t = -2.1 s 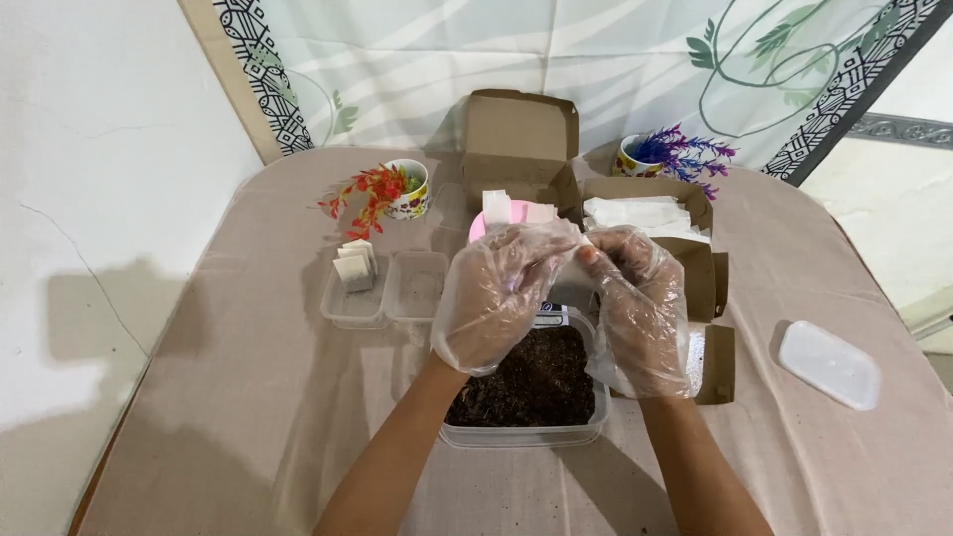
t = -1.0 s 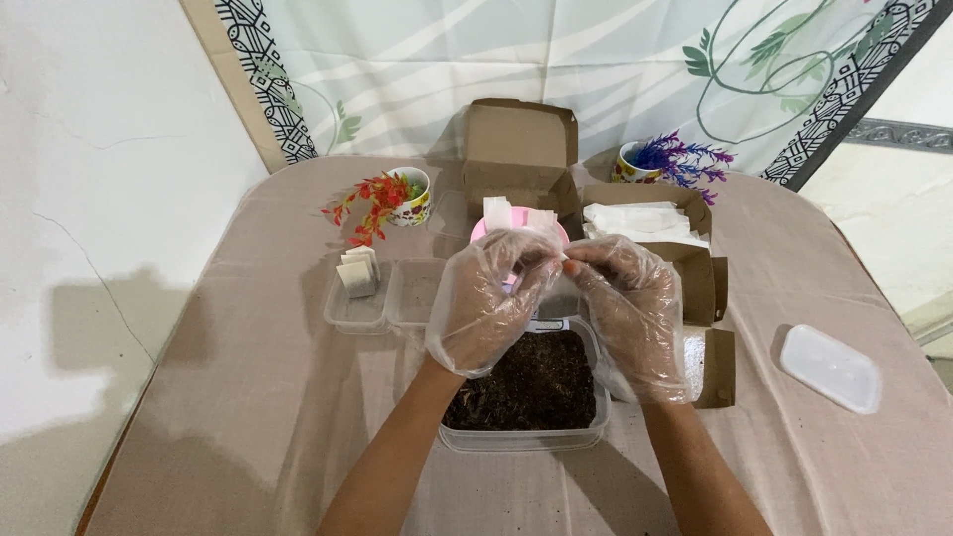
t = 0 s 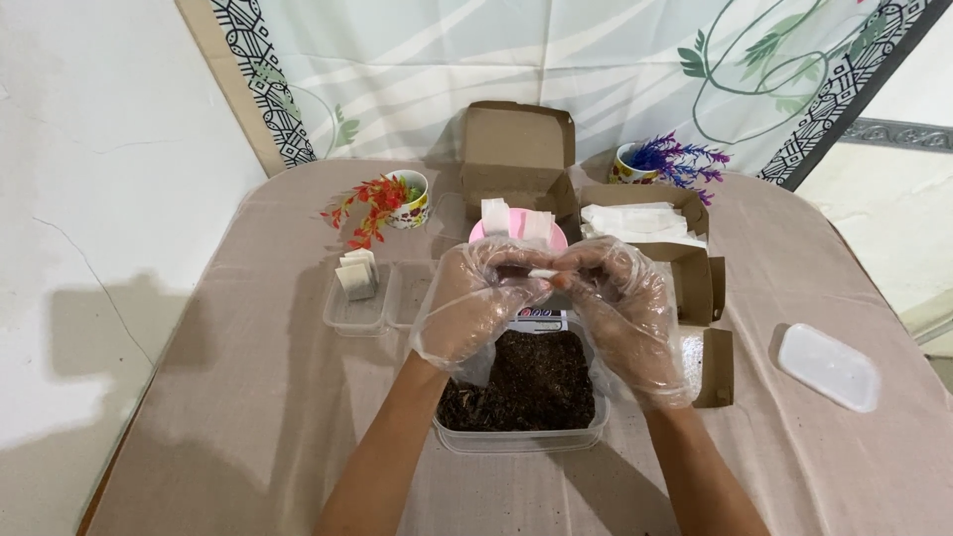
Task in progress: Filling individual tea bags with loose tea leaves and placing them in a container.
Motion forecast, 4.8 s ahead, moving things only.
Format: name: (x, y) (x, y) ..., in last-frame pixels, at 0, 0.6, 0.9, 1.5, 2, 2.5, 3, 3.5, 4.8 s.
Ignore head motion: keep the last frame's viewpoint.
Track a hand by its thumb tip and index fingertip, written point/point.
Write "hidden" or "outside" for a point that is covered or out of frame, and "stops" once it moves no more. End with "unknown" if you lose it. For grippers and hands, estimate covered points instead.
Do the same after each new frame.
filled white tea bag: (543, 278) (542, 279) (541, 288) (555, 282) (562, 282) (557, 276) (402, 269) (347, 284) (353, 291)
left hand: (553, 293)/(554, 263) (549, 281)/(546, 256) (549, 268)/(537, 266) (569, 297)/(558, 292) (564, 305)/(568, 301) (562, 306)/(554, 296) (535, 382)/(519, 371) (477, 355)/(473, 357) (485, 357)/(489, 360)
right hand: (549, 275)/(554, 265) (559, 268)/(554, 268) (550, 267)/(549, 264) (557, 268)/(553, 278) (573, 258)/(570, 264) (559, 263)/(564, 262) (400, 269)/(401, 262) (359, 272)/(363, 272) (499, 205)/(504, 191)

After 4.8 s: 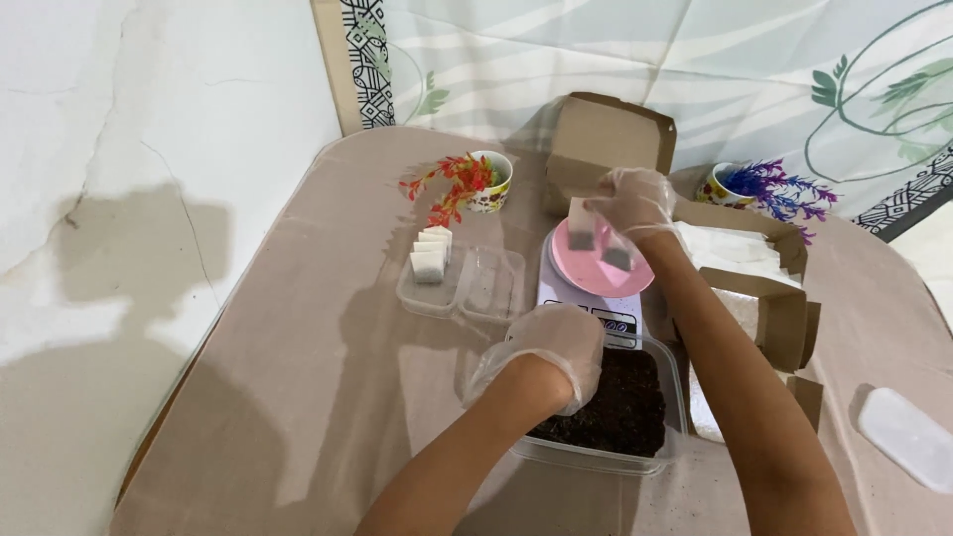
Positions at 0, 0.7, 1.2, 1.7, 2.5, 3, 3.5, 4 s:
filled white tea bag: (584, 223) (589, 210) (665, 271) (686, 273) (700, 282) (702, 272) (679, 268) (679, 276)
left hand: (584, 366)/(583, 368) (598, 357)/(583, 342) (668, 302)/(653, 286) (700, 273)/(679, 260) (703, 271)/(713, 254) (700, 280)/(693, 274) (678, 267)/(655, 254) (675, 268)/(657, 254)
right hand: (593, 205)/(599, 191) (602, 209)/(597, 203) (693, 262)/(688, 254) (709, 274)/(695, 274) (709, 264)/(706, 271) (720, 267)/(717, 270) (718, 265)/(695, 280) (687, 259)/(693, 281)

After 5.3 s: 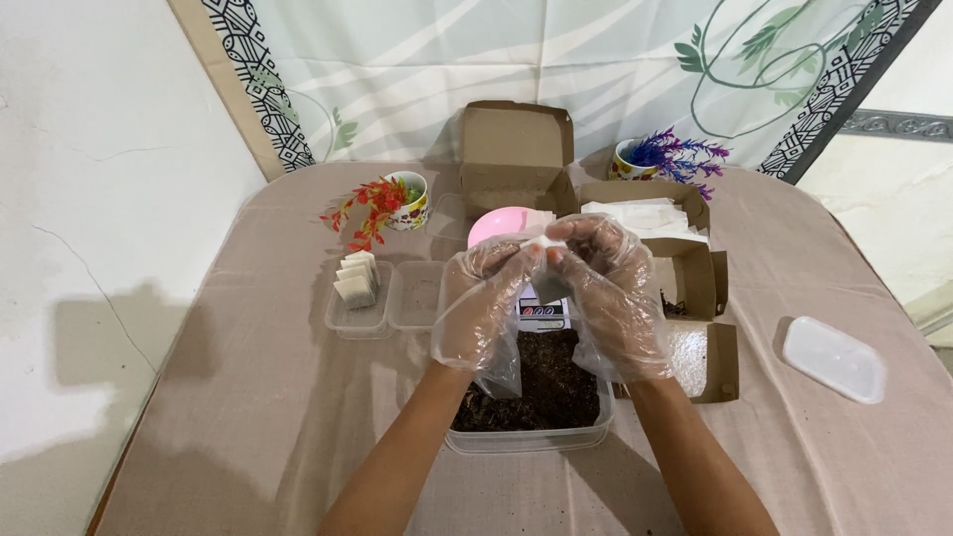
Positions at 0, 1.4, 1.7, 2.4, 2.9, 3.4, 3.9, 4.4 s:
filled white tea bag: (546, 268) (551, 267) (546, 269) (548, 266) (543, 276) (539, 278) (541, 283) (538, 293)
left hand: (543, 243)/(530, 266) (552, 264)/(543, 253) (554, 271)/(537, 245) (545, 258)/(536, 248) (547, 276)/(541, 259) (548, 279)/(549, 256) (539, 274)/(535, 263) (530, 259)/(536, 273)
right hand: (537, 251)/(537, 237) (545, 236)/(541, 241) (545, 248)/(541, 258) (546, 243)/(550, 241) (541, 260)/(545, 236) (550, 261)/(546, 256) (552, 261)/(544, 261) (550, 259)/(538, 259)

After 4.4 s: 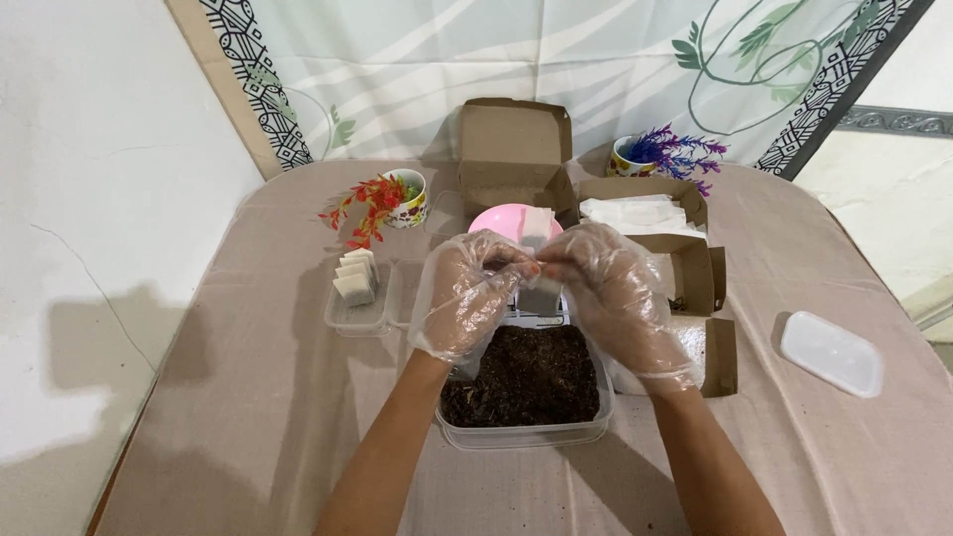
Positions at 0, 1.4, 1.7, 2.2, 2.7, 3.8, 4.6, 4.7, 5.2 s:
filled white tea bag: (539, 289) (556, 270) (453, 269) (350, 292) stops
left hand: (530, 255)/(536, 269) (555, 313)/(545, 329) (546, 380)/(535, 384) (504, 379)/(497, 382) (426, 367)/(424, 373) (508, 328)/(495, 340) (530, 322)/(515, 324) stops
right hand: (550, 255)/(538, 256) (568, 260)/(586, 267) (463, 250)/(472, 252) (361, 282)/(364, 272) (357, 287)/(359, 278) (494, 277)/(480, 278) (611, 229)/(613, 213) (613, 230)/(615, 214) (614, 229)/(616, 220)

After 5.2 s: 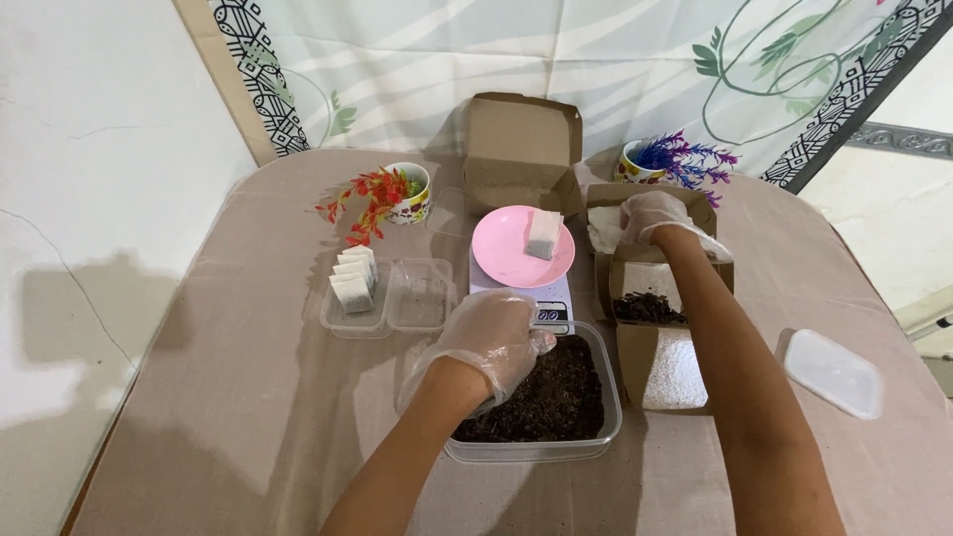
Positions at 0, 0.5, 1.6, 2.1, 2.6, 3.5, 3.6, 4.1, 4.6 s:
empty white tea bag: (625, 217) (643, 206) (559, 293) (553, 307) (522, 295) (548, 299) (546, 282) (563, 280) (545, 278)
left hand: (542, 335)/(525, 332) (543, 333)/(523, 327) (565, 268)/(559, 242) (565, 259)/(554, 264) (524, 235)/(513, 249) (524, 263)/(516, 213) (512, 244)/(507, 217) (560, 288)/(535, 232) (507, 259)/(509, 254)
right hand: (623, 234)/(624, 225) (648, 203)/(647, 195) (530, 275)/(552, 280) (537, 280)/(542, 285) (525, 338)/(527, 337) (561, 275)/(547, 278) (549, 285)/(537, 292) (539, 292)/(562, 268) (577, 299)/(565, 295)

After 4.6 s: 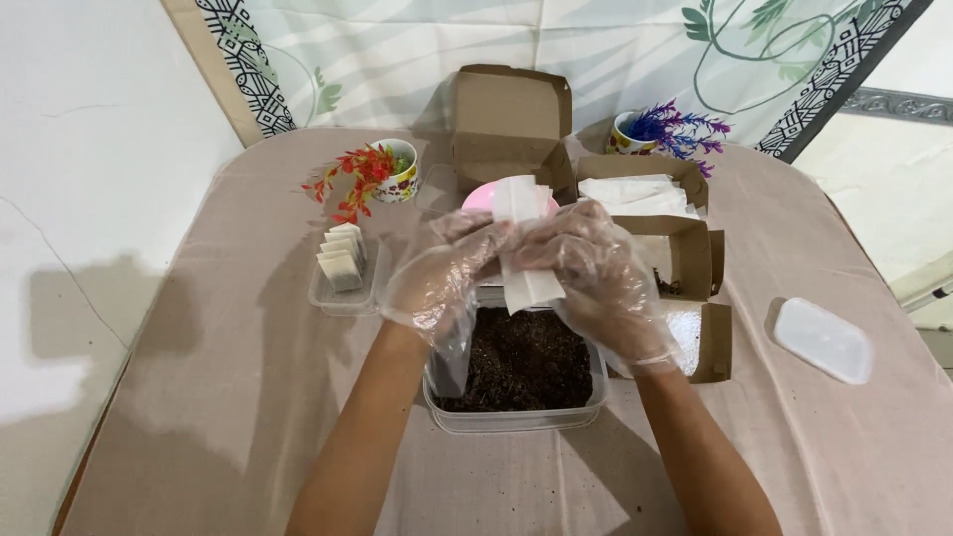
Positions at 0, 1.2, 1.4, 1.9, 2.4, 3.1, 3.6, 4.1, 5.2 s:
empty white tea bag: (526, 246) (541, 231) (544, 230) (542, 222) (539, 225) (546, 242) (527, 247) (528, 288) (544, 248)
left hand: (487, 227)/(489, 223) (532, 217)/(535, 212) (531, 225)/(540, 203) (540, 233)/(542, 230) (527, 238)/(517, 247) (536, 231)/(533, 236) (523, 220)/(509, 241) (529, 270)/(536, 262) (533, 247)/(532, 241)
right hand: (559, 267)/(547, 263) (544, 229)/(549, 240) (542, 228)/(545, 234) (543, 236)/(553, 239) (539, 237)/(550, 236) (515, 270)/(512, 254) (524, 294)/(517, 283) (543, 274)/(539, 267) (541, 248)/(536, 231)

